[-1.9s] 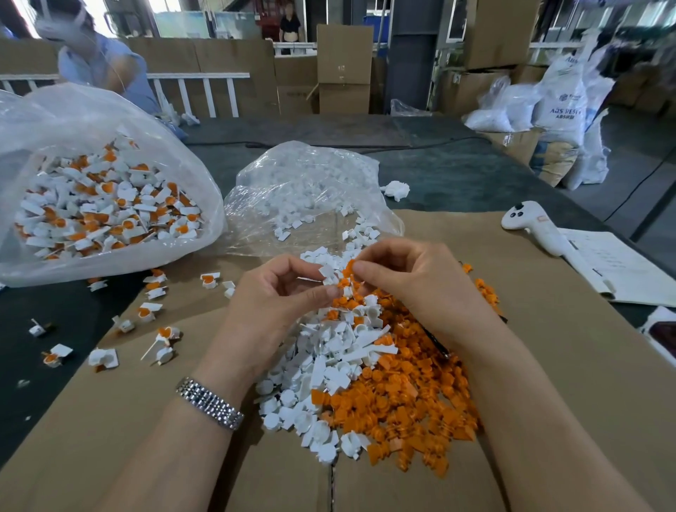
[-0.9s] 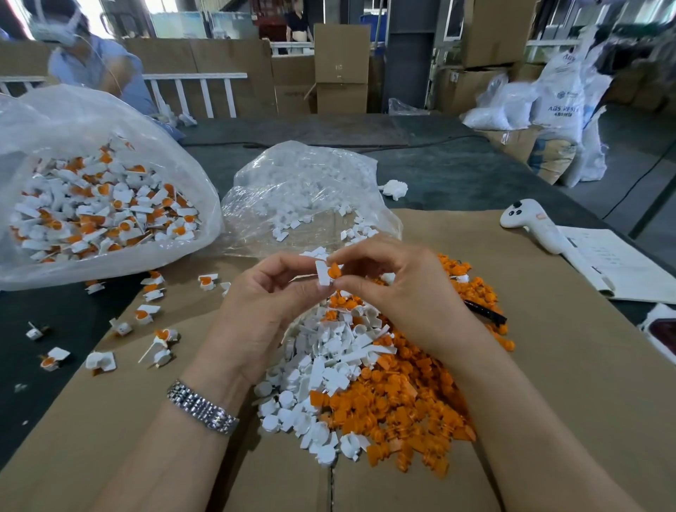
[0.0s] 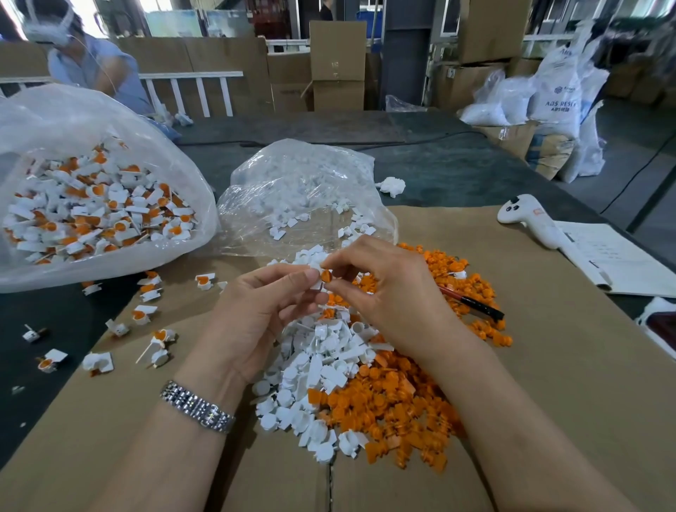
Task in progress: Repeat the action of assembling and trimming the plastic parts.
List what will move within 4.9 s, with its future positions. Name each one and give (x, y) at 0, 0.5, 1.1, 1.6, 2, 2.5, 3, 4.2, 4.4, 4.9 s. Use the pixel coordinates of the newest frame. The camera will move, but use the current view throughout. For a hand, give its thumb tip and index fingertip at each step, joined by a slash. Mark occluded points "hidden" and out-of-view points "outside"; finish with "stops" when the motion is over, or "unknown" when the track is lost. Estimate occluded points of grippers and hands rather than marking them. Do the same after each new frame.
pliers with taped red and black handles: (465, 300) (465, 300) (397, 277) (332, 262) (300, 267) (282, 267) (362, 234) (478, 302) stops
small white plastic part: (316, 271) (318, 279) (307, 273) (280, 247) (273, 245) (272, 249) (201, 260) hidden hidden hidden
small orange plastic part: (325, 276) (326, 282) (316, 271) (292, 247) (283, 246) (283, 248) hidden hidden hidden hidden
small white plastic part: hidden hidden hidden hidden hidden hidden hidden (295, 278) (300, 279) (324, 283)
left hand: (317, 277)/(320, 275) (323, 287)/(317, 282) (314, 277)/(306, 267) (288, 251)/(284, 246) (284, 250)/(278, 251) (279, 252)/(281, 254) (205, 264)/(201, 258) (299, 293)/(292, 271) (299, 292)/(300, 272) (321, 296)/(320, 280)
right hand: (329, 282)/(326, 266) (326, 289)/(324, 270) (393, 299)/(424, 296) (341, 279)/(346, 305) (309, 283)/(332, 315) (291, 277)/(323, 311) (358, 238)/(387, 278) (375, 309)/(373, 301) (377, 294)/(378, 294) (353, 271)/(351, 261)

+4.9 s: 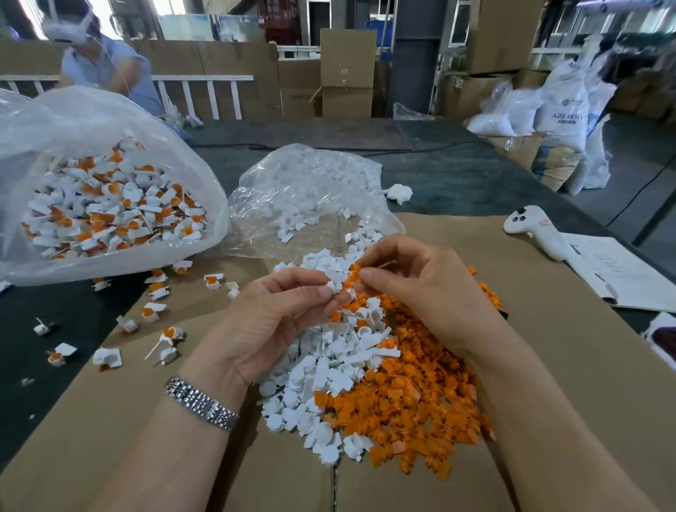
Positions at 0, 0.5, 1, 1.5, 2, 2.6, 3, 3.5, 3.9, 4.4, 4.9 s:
pliers with taped red and black handles: (502, 315) (502, 315) (502, 315) (502, 315) (404, 286) (357, 273) (340, 246) (361, 238) (425, 240) (385, 281) (480, 323)
small white plastic part: (334, 287) (335, 285) (328, 279) (328, 281) (319, 291) (306, 264) (330, 280) (329, 283) (315, 282) stops
small orange plastic part: (355, 271) (344, 282) (339, 277) (337, 284) (325, 283) (315, 264) (341, 280) hidden hidden hidden hidden
left hand: (330, 299)/(329, 284) (344, 297)/(341, 271) (335, 288)/(334, 269) (332, 292)/(327, 283) (325, 291)/(320, 283) (313, 265)/(311, 263) (331, 280)/(331, 278) (322, 278)/(321, 276) (313, 276)/(312, 273) (306, 276)/(306, 273) (306, 279)/(307, 275)
right hand: (363, 276)/(361, 266) (346, 284)/(342, 278) (344, 285)/(335, 265) (342, 290)/(331, 274) (401, 308)/(431, 286) (362, 296)/(384, 325) (329, 281)/(342, 267) (360, 273)/(359, 257) (444, 274)/(441, 262) (370, 290)/(407, 303) (434, 272)/(429, 272)

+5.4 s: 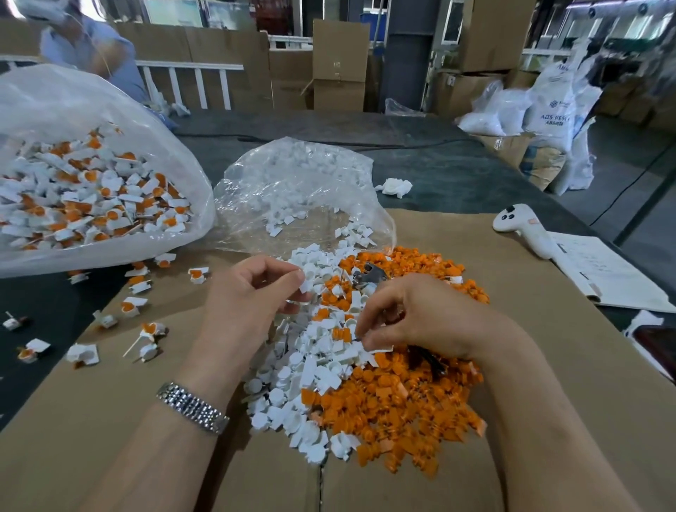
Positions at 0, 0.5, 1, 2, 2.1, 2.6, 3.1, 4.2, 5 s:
pliers with taped red and black handles: (372, 278) (372, 278) (372, 278) (372, 278) (372, 278) (372, 278) (372, 278) (403, 245) (332, 282)
small white plastic part: (304, 281) (317, 284) (320, 285) (319, 296) (320, 298) (319, 286) (314, 278) (295, 258) (292, 256)
small orange plastic part: hidden (350, 263) (329, 280) (329, 287) (330, 289) (333, 291) (325, 283) (306, 259) (304, 256)
left hand: (300, 274)/(300, 274) (315, 280)/(316, 278) (321, 286)/(319, 282) (322, 290)/(322, 290) (322, 292)/(325, 289) (330, 293)/(324, 288) (323, 289)/(321, 279) (304, 264)/(304, 256) (299, 259)/(299, 259)
right hand: (360, 344)/(355, 334) (364, 267)/(356, 259) (338, 280)/(327, 270) (326, 299)/(326, 280) (328, 302)/(332, 284) (332, 298)/(331, 283) (328, 288)/(322, 271) (390, 259)/(391, 270) (321, 291)/(344, 325)

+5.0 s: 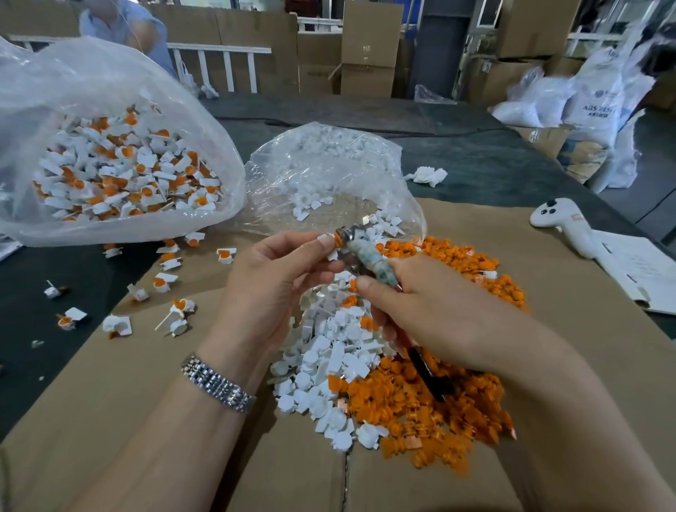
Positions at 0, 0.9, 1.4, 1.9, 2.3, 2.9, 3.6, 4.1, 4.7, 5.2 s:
pliers with taped red and black handles: (375, 266) (434, 250) (435, 271) (548, 313) (548, 313) (548, 313) (548, 313) (548, 313) (427, 274) (403, 253)
small white plastic part: hidden hidden hidden (309, 265) (331, 262) (353, 265) (351, 259) (347, 264) (338, 256) (329, 240)
small orange plastic part: hidden hidden hidden hidden (397, 270) (374, 263) (362, 255) (357, 267) (348, 255) (339, 240)
left hand: (333, 243)/(332, 243) (217, 248)/(204, 225) (313, 287)/(320, 277) (319, 270)/(317, 256) (332, 272)/(335, 257) (350, 276)/(362, 256) (353, 260)/(355, 252) (354, 273)/(347, 267) (344, 263)/(341, 255) (335, 244)/(336, 240)
right hand: (354, 276)/(375, 313) (408, 254)/(433, 274) (410, 277)/(447, 282) (418, 326)/(404, 311) (405, 274)/(398, 272) (385, 260)/(378, 250) (365, 265)/(359, 242) (356, 277)/(352, 248) (419, 291)/(444, 283) (392, 274)/(412, 302)

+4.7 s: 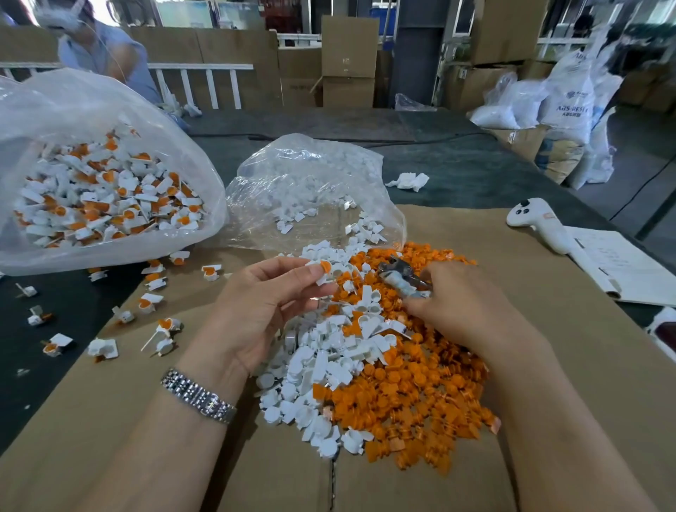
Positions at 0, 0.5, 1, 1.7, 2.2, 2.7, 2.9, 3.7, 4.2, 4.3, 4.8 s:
pliers with taped red and black handles: (404, 280) (372, 262) (353, 273) (348, 274) (346, 275) (349, 269) (381, 251) (496, 310) stops
small white plastic part: (316, 267) (306, 253) (309, 252) (308, 251) (304, 252) (307, 256) (307, 259) hidden hidden hidden hidden
small orange plastic part: (325, 266) (316, 252) (319, 255) (317, 255) (314, 255) (312, 249) (311, 253) hidden hidden hidden hidden
small white plastic part: hidden hidden hidden hidden hidden hidden hidden hidden (281, 295) (293, 286) (329, 278)
small orange plastic part: hidden hidden hidden hidden hidden hidden hidden hidden hidden (364, 268) (345, 273)
left hand: (322, 274)/(319, 266) (312, 256)/(313, 252) (315, 261)/(314, 258) (313, 256)/(311, 255) (313, 259)/(309, 258) (298, 244)/(303, 252) (297, 246)/(299, 252) (251, 285)/(260, 280) (283, 296)/(281, 293) (290, 282)/(293, 278) (324, 288)/(325, 273)
right hand: (400, 296)/(424, 286) (368, 281)/(390, 308) (341, 289)/(362, 312) (337, 286)/(362, 314) (333, 286)/(356, 312) (334, 279)/(367, 309) (364, 259)/(391, 282) (378, 305)/(377, 296) (372, 276)/(377, 270) (367, 269)/(366, 267) (355, 268)/(347, 260)

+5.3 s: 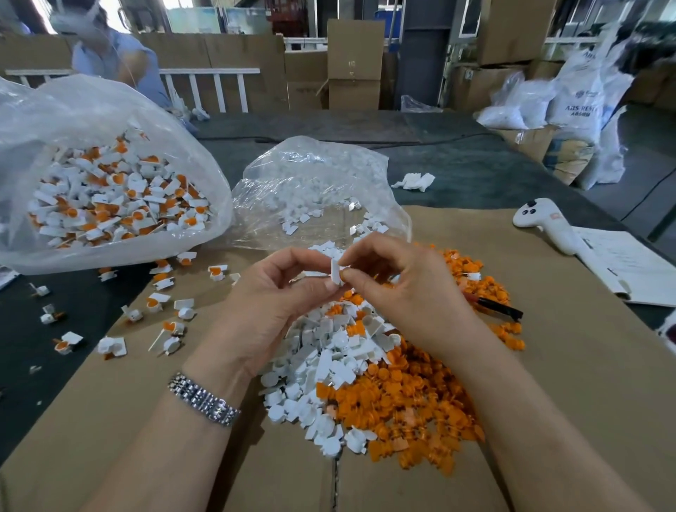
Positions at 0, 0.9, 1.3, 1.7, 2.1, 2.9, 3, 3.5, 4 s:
pliers with taped red and black handles: (494, 306) (494, 306) (494, 306) (494, 306) (410, 275) (349, 267) (348, 267) (346, 269) (400, 270)
small white plastic part: (335, 270) (332, 266) (332, 266) (327, 269) (316, 259) (307, 249) (306, 250) (312, 258) hidden
small orange plastic part: (343, 270) (341, 270) (343, 267) (336, 271) (325, 262) (318, 249) (318, 249) (318, 250) hidden
left hand: (337, 287)/(333, 266) (329, 269)/(333, 265) (331, 272)/(335, 266) (335, 277)/(328, 268) (324, 270)/(317, 262) (316, 253)/(311, 251) (315, 255)/(311, 252) (310, 253)/(309, 256) (238, 269)/(235, 262)
right hand: (347, 272)/(341, 266) (344, 279)/(343, 257) (343, 276)/(343, 255) (377, 263)/(388, 237) (404, 291)/(424, 284) (341, 281)/(374, 304) (340, 284)/(371, 306) (333, 280)/(368, 302) (384, 282)/(416, 277)

